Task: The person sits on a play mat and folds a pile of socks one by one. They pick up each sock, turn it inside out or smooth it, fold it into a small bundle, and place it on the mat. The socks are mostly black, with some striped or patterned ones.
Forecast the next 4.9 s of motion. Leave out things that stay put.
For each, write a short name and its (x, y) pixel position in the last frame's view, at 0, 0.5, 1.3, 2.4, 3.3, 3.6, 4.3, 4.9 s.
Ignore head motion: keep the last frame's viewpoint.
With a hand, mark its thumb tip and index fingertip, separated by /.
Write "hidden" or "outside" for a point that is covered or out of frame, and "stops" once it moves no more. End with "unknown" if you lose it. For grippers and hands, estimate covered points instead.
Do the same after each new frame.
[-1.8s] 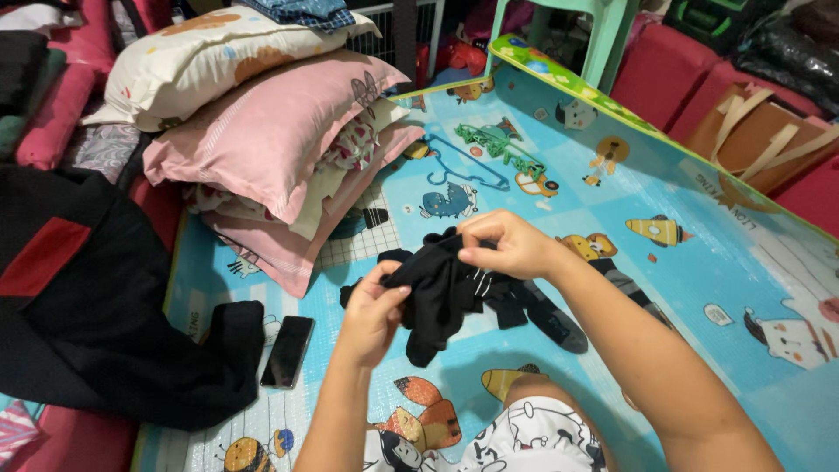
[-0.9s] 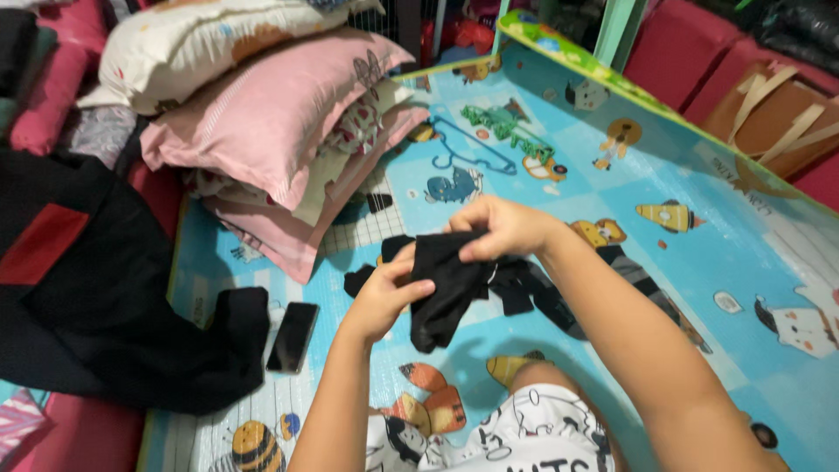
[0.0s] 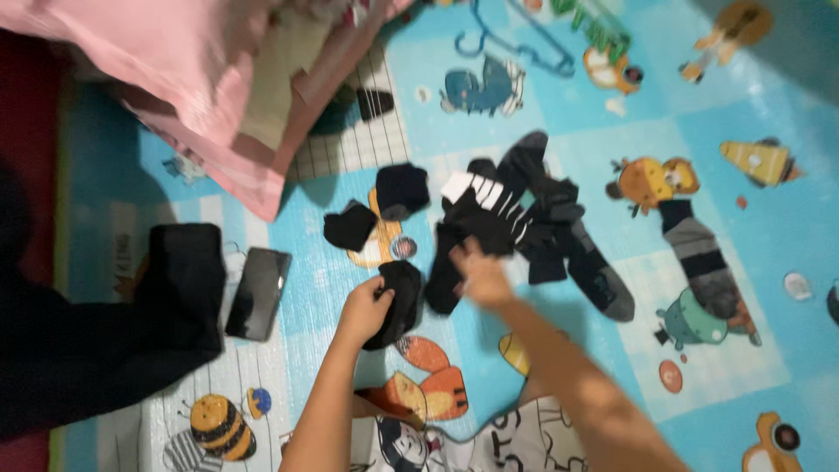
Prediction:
black ankle sock: (396, 302) (420, 287) (438, 294) (440, 216) (449, 290) (426, 304) (365, 425) (395, 448)
black ankle sock: (446, 269) (440, 266) (454, 256) (470, 199) (452, 237) (426, 258) (504, 339) (444, 290)
left hand: (392, 292)/(385, 290) (427, 273)/(431, 263) (423, 278)/(428, 280) (411, 220)/(406, 218) (368, 394)/(397, 367) (425, 299)/(391, 286) (334, 364)/(353, 332) (421, 393)/(421, 379)
right hand: (456, 292)/(452, 250) (464, 271)/(455, 252) (463, 232)/(468, 222) (523, 208)/(480, 212) (476, 239)/(453, 206) (459, 230)/(430, 207) (481, 282)/(488, 268) (472, 269)/(437, 270)

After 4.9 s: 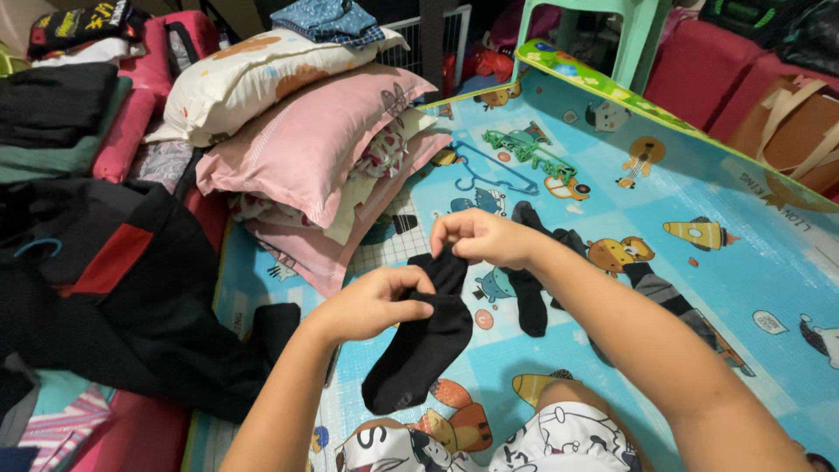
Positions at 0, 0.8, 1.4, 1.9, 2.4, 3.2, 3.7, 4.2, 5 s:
black ankle sock: (419, 351) (432, 299) (435, 304) (432, 281) (439, 303) (432, 275) (431, 269) (453, 300) (446, 260)
black ankle sock: (443, 273) (459, 281) (457, 294) (451, 274) (472, 303) (440, 280) (439, 274) (460, 299) (453, 263)
left hand: (431, 312)/(431, 309) (420, 273)/(417, 265) (416, 263)/(420, 255) (421, 263)/(414, 254) (418, 258)/(402, 261) (418, 258)/(416, 227) (415, 266)/(386, 222) (446, 279)/(428, 267) (437, 291)/(424, 268)
right hand: (456, 257)/(437, 259) (461, 238)/(456, 238) (466, 251)/(458, 250) (451, 245)/(454, 236) (449, 262)/(452, 254) (439, 255)/(434, 247) (464, 245)/(457, 246) (478, 242)/(471, 254) (462, 231)/(453, 218)

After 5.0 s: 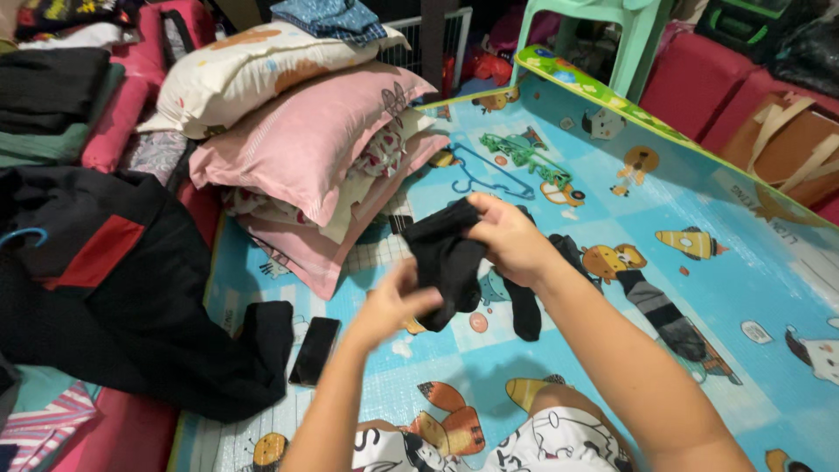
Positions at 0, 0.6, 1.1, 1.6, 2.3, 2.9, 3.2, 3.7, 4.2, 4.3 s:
black ankle sock: (446, 262) (452, 254) (477, 281) (433, 253) (433, 295) (447, 264) (443, 269) (429, 304) (457, 248) (449, 237)
black ankle sock: (452, 266) (457, 257) (477, 281) (433, 253) (433, 295) (447, 264) (443, 269) (429, 304) (457, 248) (449, 237)
left hand: (435, 293)/(422, 269) (440, 300)/(428, 283) (460, 362)/(489, 318) (443, 287)/(430, 289) (417, 280)/(437, 278) (442, 278)/(427, 276) (439, 285)/(434, 281) (420, 265)/(426, 270) (440, 287)/(424, 267) (437, 273)/(425, 260)
right hand: (463, 234)/(455, 221) (476, 201)/(459, 198) (462, 213)/(450, 214) (455, 220)/(443, 220) (472, 297)/(458, 288) (455, 280)/(450, 264) (450, 282)/(447, 271) (444, 305)/(427, 296) (466, 269)/(456, 236) (453, 257)/(449, 224)

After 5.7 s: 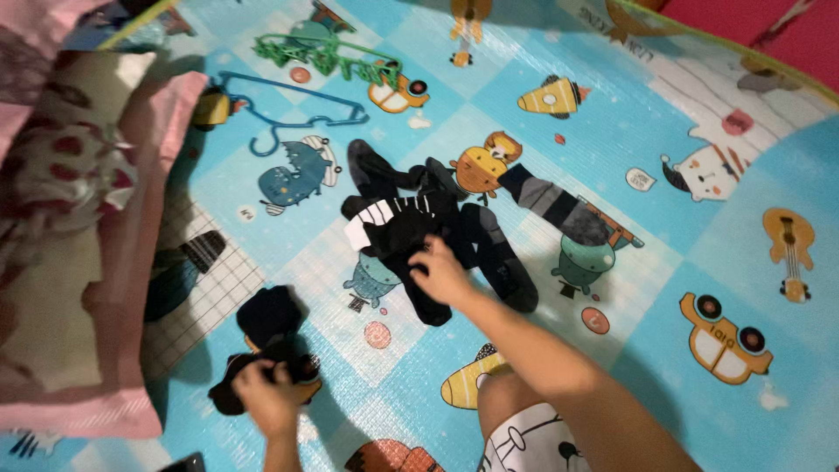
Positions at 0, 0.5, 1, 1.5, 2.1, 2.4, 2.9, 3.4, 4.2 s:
black low-cut sock: (409, 239) (355, 284) (391, 345) (391, 364) (337, 463) outside (308, 406) (321, 394) (295, 446)
plain black sock: (427, 302) (427, 302) (427, 302) (427, 302) (427, 302) (427, 302) (427, 302) (415, 328) outside
left hand: (282, 367)/(267, 367) (358, 333)/(331, 303) (371, 377)/(366, 360) (295, 415)/(307, 408) outside/(268, 437) (257, 471)/(247, 431) (285, 414)/(267, 417) (318, 395)/(316, 377) (288, 432)/(287, 434)
right hand: (413, 275)/(412, 264) (366, 317)/(363, 307) (427, 315)/(425, 296) (473, 292)/(466, 286) (294, 417)/(286, 407) (291, 446)/(272, 431) (401, 354)/(388, 338) (421, 295)/(403, 286) (392, 367)/(378, 351)

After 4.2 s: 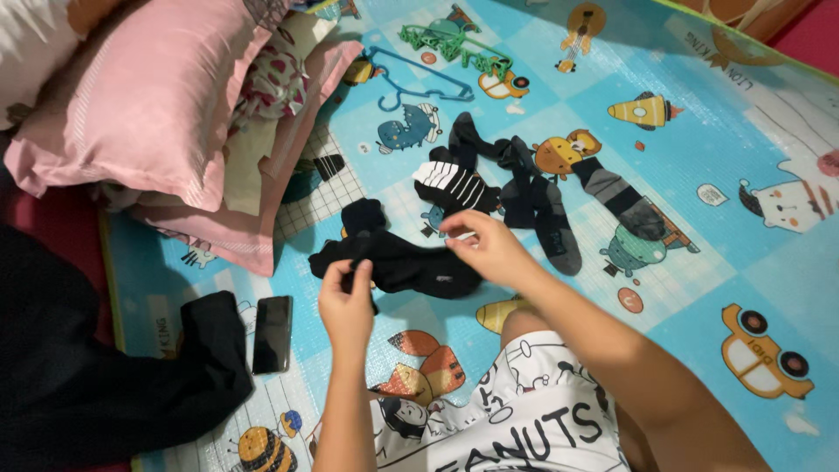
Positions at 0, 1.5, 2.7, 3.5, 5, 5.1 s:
black low-cut sock: (366, 278) (375, 240) (382, 245) (403, 236) (394, 299) (416, 313)
plain black sock: (417, 267) (364, 237) (392, 251) (397, 261) (353, 262) (360, 269)
left hand: (365, 263)/(363, 267) (352, 254)/(351, 247) (364, 237)/(365, 223) (360, 244)/(358, 227) (351, 266)/(351, 249) (335, 268)/(355, 253)
right hand: (447, 245)/(439, 232) (392, 262)/(379, 240) (395, 238)/(374, 226) (395, 234)/(374, 220) (387, 248)/(390, 246) (386, 244)/(390, 245)

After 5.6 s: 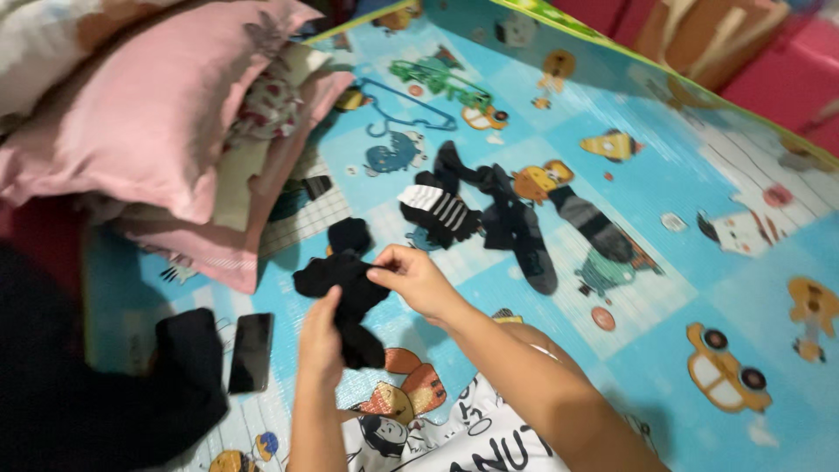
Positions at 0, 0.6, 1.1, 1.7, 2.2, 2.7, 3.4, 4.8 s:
plain black sock: (354, 288) (383, 282) (416, 282) (407, 268) (426, 292) (447, 272) (449, 291) (449, 291)
black and white striped sock: (439, 210) (439, 210) (439, 210) (439, 210) (439, 210) (439, 210) (427, 204) (496, 145)
left hand: (329, 292)/(340, 285) (320, 283)/(324, 288) (351, 272)/(352, 280) (348, 304)/(352, 302) (376, 298)/(369, 291) (439, 285)/(436, 271) (436, 311)/(436, 288) (437, 310)/(433, 306)
right hand: (371, 272)/(374, 270) (438, 245)/(442, 243) (465, 237)/(461, 231) (450, 219)/(443, 204) (465, 251)/(463, 243) (468, 270)/(466, 257) (431, 224)/(433, 203) (501, 147)/(503, 147)

